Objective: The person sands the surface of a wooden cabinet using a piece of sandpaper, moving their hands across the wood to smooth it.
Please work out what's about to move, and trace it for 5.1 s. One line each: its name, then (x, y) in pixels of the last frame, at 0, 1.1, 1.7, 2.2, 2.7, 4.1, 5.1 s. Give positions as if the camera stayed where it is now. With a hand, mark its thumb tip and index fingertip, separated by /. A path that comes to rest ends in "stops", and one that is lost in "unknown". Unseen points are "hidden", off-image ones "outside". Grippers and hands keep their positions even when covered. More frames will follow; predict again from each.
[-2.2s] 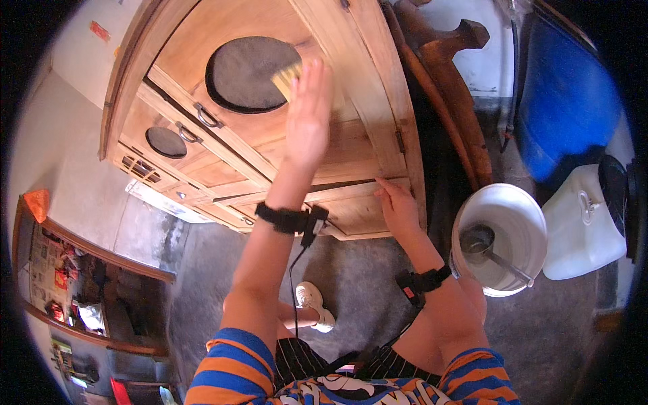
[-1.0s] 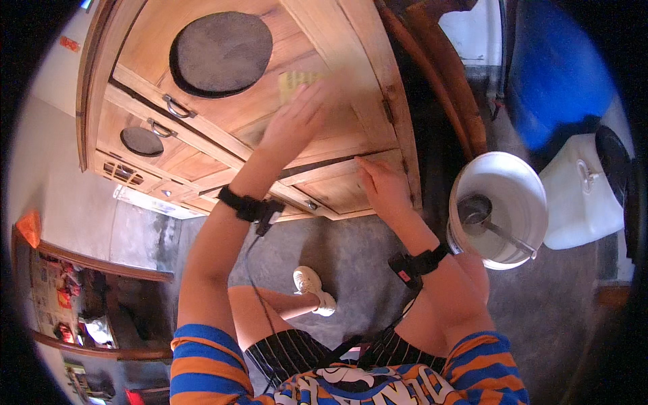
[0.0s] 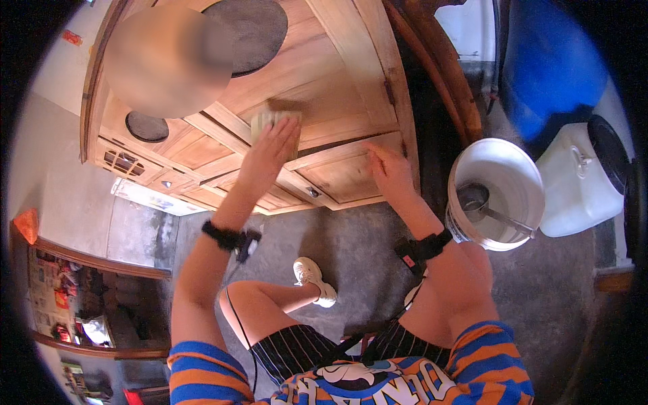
yellow sandpaper: (273, 130) (283, 209) (268, 208) (264, 213) (261, 210) (269, 135) (286, 118)
left hand: (282, 151)/(297, 127) (285, 224)/(290, 204) (272, 219)/(275, 203) (271, 221)/(269, 212) (267, 220)/(266, 210) (282, 154)/(267, 124) (301, 129)/(272, 107)
right hand: (372, 158)/(365, 144) (322, 80)/(328, 45) (278, 117)/(252, 105) (304, 123)/(277, 115) (299, 123)/(275, 106) (391, 165)/(383, 146) (372, 156)/(363, 143)

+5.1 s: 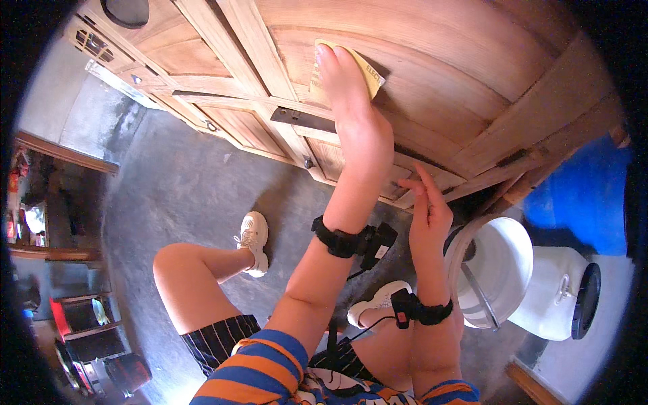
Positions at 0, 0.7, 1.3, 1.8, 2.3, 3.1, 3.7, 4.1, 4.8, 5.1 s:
yellow sandpaper: (346, 74) (348, 72) (347, 70) (356, 86) (346, 80) (326, 72) (324, 73) (334, 77) (349, 83) (353, 82)
left hand: (357, 101)/(337, 47) (361, 96)/(339, 41) (360, 97)/(342, 39) (361, 106)/(350, 52) (357, 105)/(339, 49) (339, 87)/(318, 41) (339, 90)/(317, 42) (339, 92)/(320, 43) (363, 111)/(343, 50) (366, 89)/(336, 42)

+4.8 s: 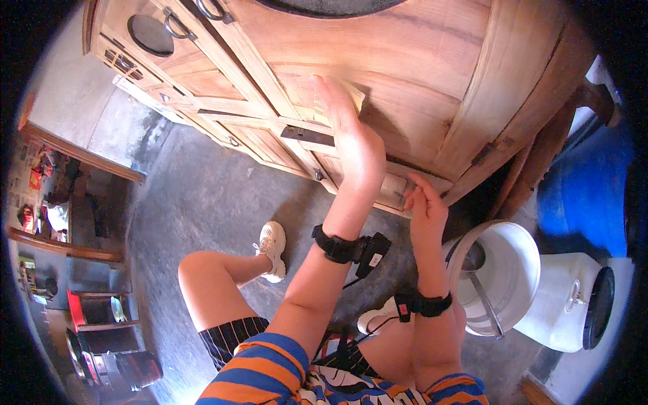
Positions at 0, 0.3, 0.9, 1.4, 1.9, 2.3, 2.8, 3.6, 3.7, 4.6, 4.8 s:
yellow sandpaper: (335, 103) (337, 102) (335, 95) (394, 114) (353, 104) (320, 92) (300, 87) (313, 91) (291, 85) (300, 89) (370, 100)
left hand: (350, 125)/(327, 76) (350, 107)/(319, 71) (358, 113)/(330, 66) (401, 135)/(388, 85) (371, 122)/(346, 77) (354, 95)/(316, 71) (341, 84)/(292, 62) (329, 91)/(293, 60) (323, 90)/(288, 62) (334, 80)/(295, 66) (382, 116)/(357, 70)
right hand: (417, 190)/(410, 177) (419, 190)/(411, 177) (417, 193)/(408, 179) (430, 192)/(423, 177) (447, 194)/(438, 178) (446, 192)/(438, 177) (438, 192)/(429, 177) (434, 190)/(426, 179) stops

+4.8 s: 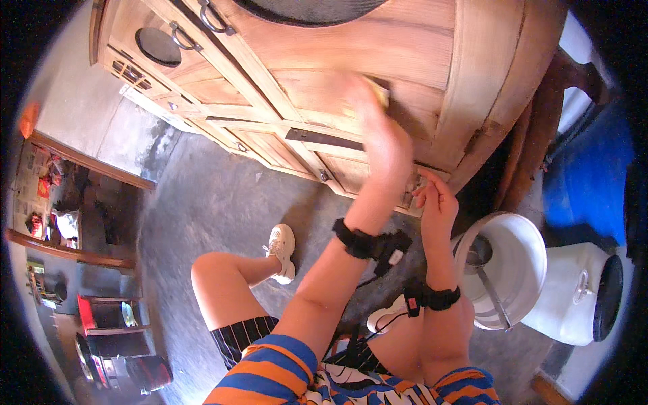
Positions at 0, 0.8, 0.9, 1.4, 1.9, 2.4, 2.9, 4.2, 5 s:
yellow sandpaper: (364, 99) (324, 100) (358, 101) (305, 97) (308, 94) (320, 107) (300, 93) (309, 108) (301, 94)
left hand: (377, 113)/(350, 72) (360, 115)/(328, 76) (380, 120)/(351, 77) (330, 109)/(298, 75) (336, 90)/(298, 73) (333, 116)/(304, 81) (323, 106)/(292, 74) (324, 123)/(299, 91) (319, 100)/(290, 74)

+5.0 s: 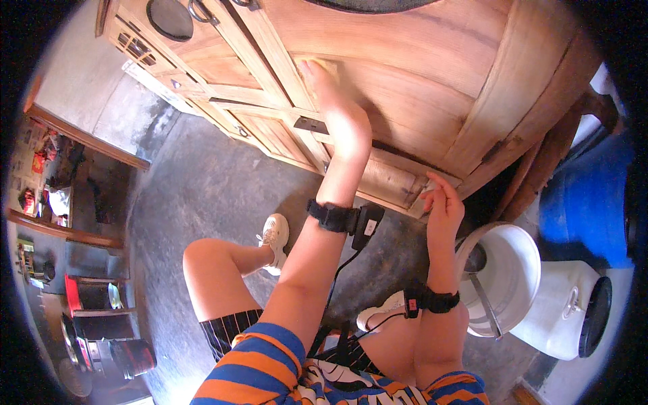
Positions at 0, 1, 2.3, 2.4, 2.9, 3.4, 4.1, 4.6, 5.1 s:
yellow sandpaper: (320, 81) (322, 87) (346, 106) (335, 86) (328, 88) (342, 109) (327, 109) (352, 101) (374, 96)
left hand: (338, 90)/(310, 59) (337, 102)/(314, 67) (355, 117)/(333, 79) (350, 101)/(319, 64) (353, 107)/(322, 70) (359, 122)/(333, 87) (351, 121)/(321, 93) (376, 107)/(344, 78) (388, 107)/(358, 70)

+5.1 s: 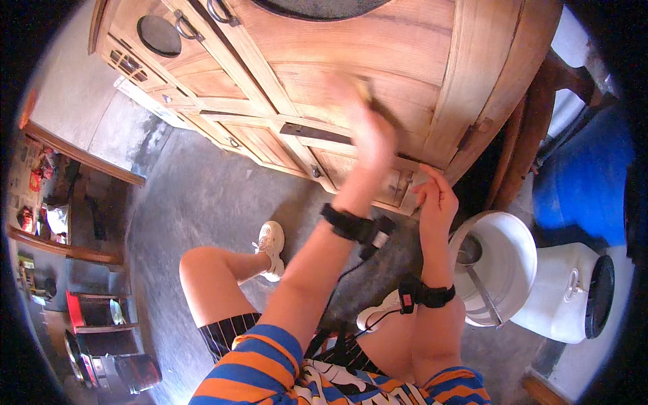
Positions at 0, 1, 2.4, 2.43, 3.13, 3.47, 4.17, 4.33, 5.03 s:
yellow sandpaper: (349, 96) (386, 105) (388, 122) (388, 121) (335, 203) (311, 213) (315, 211) (318, 212) (324, 214)
left hand: (364, 105)/(332, 72) (392, 128)/(376, 81) (391, 140)/(413, 123) (392, 140)/(414, 122) (324, 218)/(350, 202) (301, 224)/(321, 211) (305, 227)/(322, 211) (308, 226)/(326, 210) (314, 226)/(334, 213)
right hand: (430, 182)/(420, 167) (440, 184)/(430, 170) (436, 183)/(429, 167) (436, 184)/(428, 167) (427, 182)/(434, 159) (383, 131)/(396, 96) (329, 101)/(320, 81) (329, 109)/(305, 84) (303, 96)/(282, 73)

